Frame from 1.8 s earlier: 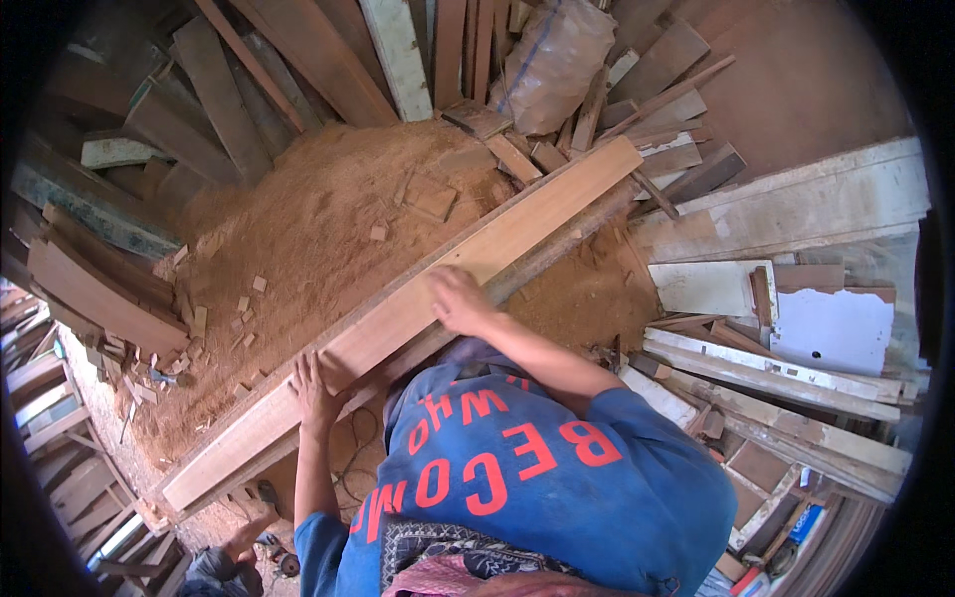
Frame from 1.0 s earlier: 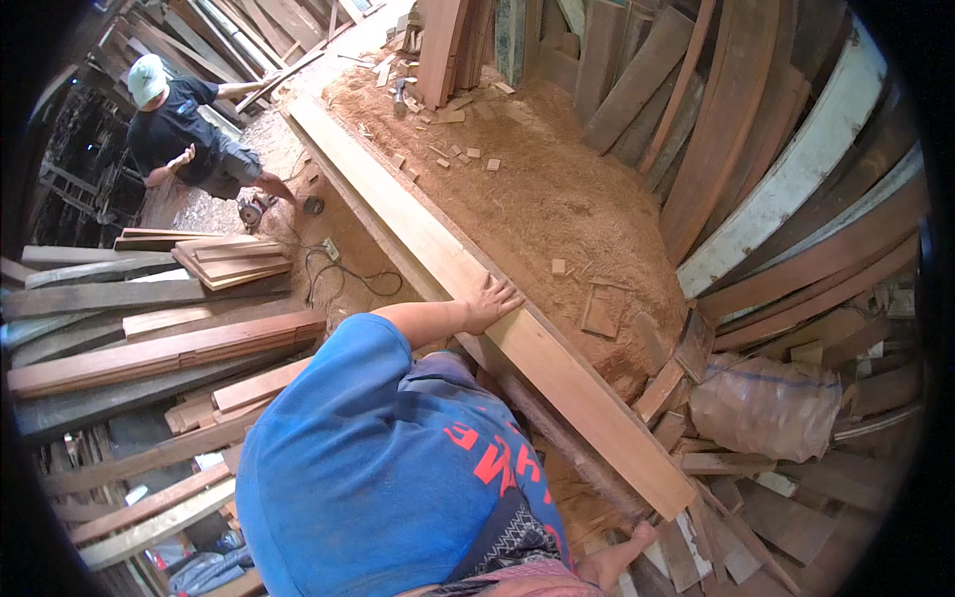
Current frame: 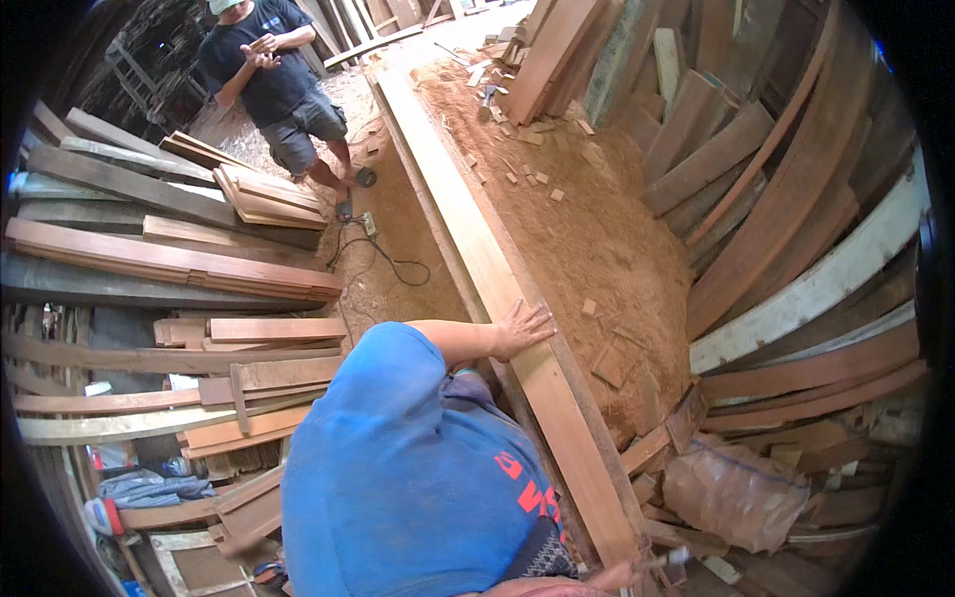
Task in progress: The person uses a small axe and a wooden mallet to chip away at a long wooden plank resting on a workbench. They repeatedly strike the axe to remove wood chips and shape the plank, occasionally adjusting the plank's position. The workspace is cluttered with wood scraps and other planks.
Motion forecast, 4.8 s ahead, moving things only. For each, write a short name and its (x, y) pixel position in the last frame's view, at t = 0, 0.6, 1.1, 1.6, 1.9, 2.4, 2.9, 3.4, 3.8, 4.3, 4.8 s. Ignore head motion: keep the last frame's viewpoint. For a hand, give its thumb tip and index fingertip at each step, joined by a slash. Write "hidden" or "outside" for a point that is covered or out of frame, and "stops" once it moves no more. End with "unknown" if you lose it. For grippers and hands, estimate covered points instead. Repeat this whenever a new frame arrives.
small axe with dark head: (661, 561) (558, 372) (535, 356) (550, 389) (561, 340) (531, 271) (497, 237) (509, 215) (486, 207) (452, 181) (459, 207)
wide chisel with wooden handle: (486, 103) (486, 103) (486, 103) (486, 103) (486, 103) (486, 103) (486, 103) (495, 109) (485, 89) (434, 74) (414, 93)
long pale wooden plank: (515, 321) (505, 290) (499, 285) (500, 295) (488, 280) (456, 218) stops
left hand: (503, 359)/(555, 330) (473, 298)/(507, 264) (485, 260)/(503, 251) (493, 297)/(520, 278) (489, 281)/(509, 243) (475, 139)/(474, 130) (495, 116)/(492, 109) (509, 120)/(509, 123) (482, 85)/(495, 86) (448, 75)/(444, 67) (431, 92)/(426, 83)
right hand: (626, 526)/(637, 529) (552, 408)/(575, 394) (531, 402)/(557, 389) (544, 433)/(568, 415) (546, 387)/(570, 379) (518, 317)/(529, 320) (479, 267)/(491, 274) (491, 242)/(504, 248) (477, 250)/(496, 244) (452, 243)/(475, 224) (464, 271)/(486, 256)

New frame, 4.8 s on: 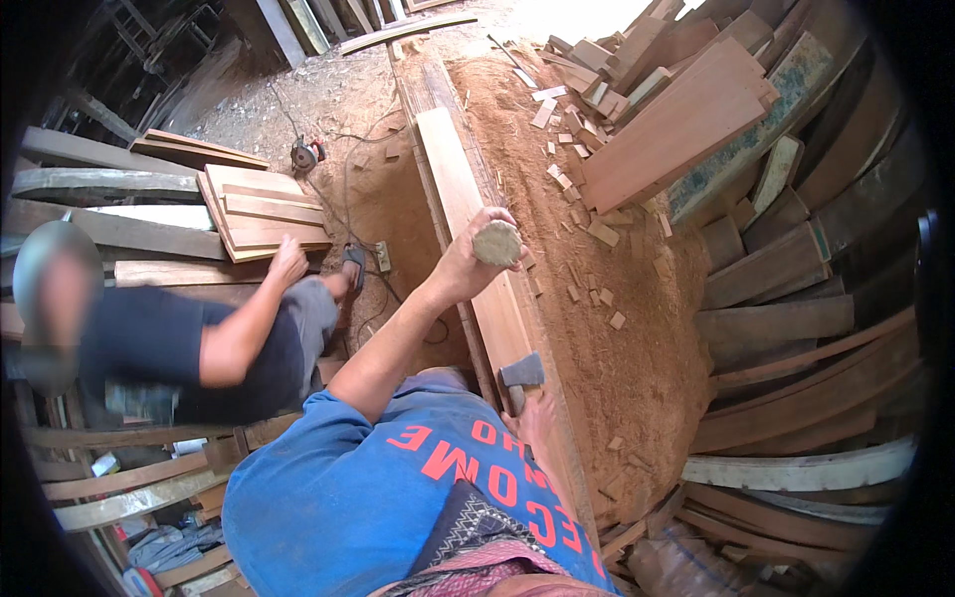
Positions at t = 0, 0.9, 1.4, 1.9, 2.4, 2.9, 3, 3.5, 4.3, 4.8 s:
small axe with dark head: (519, 381) (530, 301) (493, 221) (486, 205) (509, 205) (557, 228) (555, 235) (571, 233) (567, 169) (538, 28)
wide chisel with wooden handle: (494, 246) (361, 283) (273, 299) (242, 360) (275, 228) (399, 108) (416, 105) (470, 96) (468, 107) (464, 112)
left hand: (523, 252)/(515, 226) (381, 285)/(368, 275) (290, 289)/(288, 288) (251, 345)/(252, 344) (282, 205)/(275, 212) (412, 90)/(407, 92) (430, 90)/(425, 92) (491, 97)/(484, 95) (484, 113)/(474, 104) (478, 117)/(472, 110)
right hand: (505, 417)/(530, 400) (496, 304)/(512, 306) (459, 226)/(471, 235) (457, 209)/(469, 215) (478, 221)/(489, 217) (530, 238)/(540, 246) (528, 245)/(538, 253) (544, 245)/(552, 252) (539, 180)/(548, 181) (502, 49)/(506, 54)

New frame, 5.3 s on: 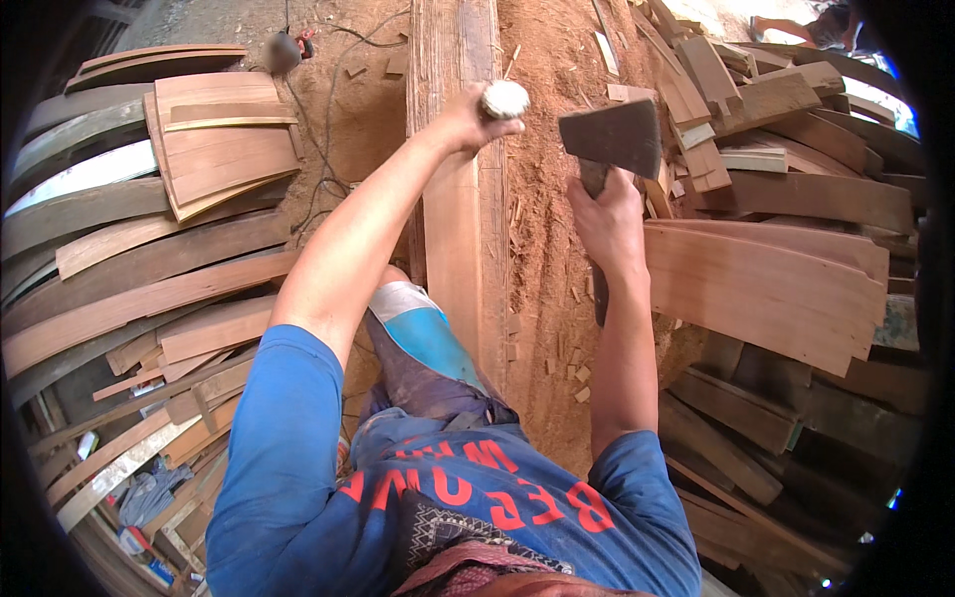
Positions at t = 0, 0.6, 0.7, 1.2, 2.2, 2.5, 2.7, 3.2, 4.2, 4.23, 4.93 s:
small axe with dark head: (606, 157) (632, 214) (636, 213) (558, 159) (611, 189) (623, 186) (625, 187) (629, 157) (524, 292) (519, 296) (325, 450)
wide chisel with wooden handle: (498, 104) (518, 135) (518, 136) (503, 147) (506, 100) (514, 101) (510, 104) (507, 104) (301, 216) (298, 241) (420, 467)
left hand: (532, 140)/(518, 104) (539, 160)/(524, 141) (538, 161)/(523, 142) (523, 171)/(527, 143) (532, 127)/(515, 104) (538, 129)/(522, 107) (534, 130)/(521, 109) (528, 131)/(517, 109) (334, 225)/(322, 210) (323, 249)/(310, 233) (429, 469)/(425, 467)
right hand: (577, 179)/(594, 183) (598, 235)/(604, 239) (601, 234)/(608, 240) (549, 191)/(564, 202) (583, 216)/(595, 223) (591, 210)/(605, 216) (592, 208)/(605, 216) (589, 178)/(601, 190) (505, 323)/(518, 319) (499, 331)/(512, 328) (351, 474)/(352, 452)

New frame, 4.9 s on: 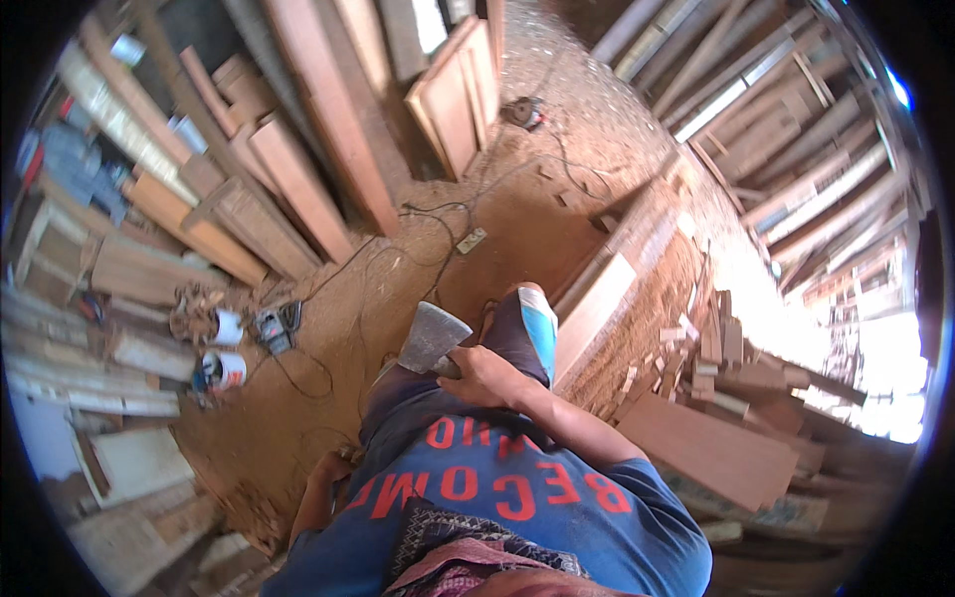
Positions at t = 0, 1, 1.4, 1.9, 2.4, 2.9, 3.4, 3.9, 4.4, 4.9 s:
small axe with dark head: (436, 346) (304, 362) (310, 368) (323, 474) (324, 498) (315, 503) outside outside (293, 579) (296, 589)
wide chisel with wooden handle: (348, 455) (411, 496) (403, 524) outside (369, 596) outside stops
left hand: (358, 463)/(349, 459) (432, 491)/(400, 512) (419, 515)/(407, 524) outside outside outside outside outside outside outside
right hand: (444, 383)/(453, 368) (336, 375)/(330, 363) (346, 378)/(338, 369) (362, 478)/(354, 468) (359, 501)/(352, 493) (348, 503)/(341, 500) outside/(296, 592) (329, 587)/(317, 583) (314, 575)/(300, 567) (320, 583)/(306, 578)

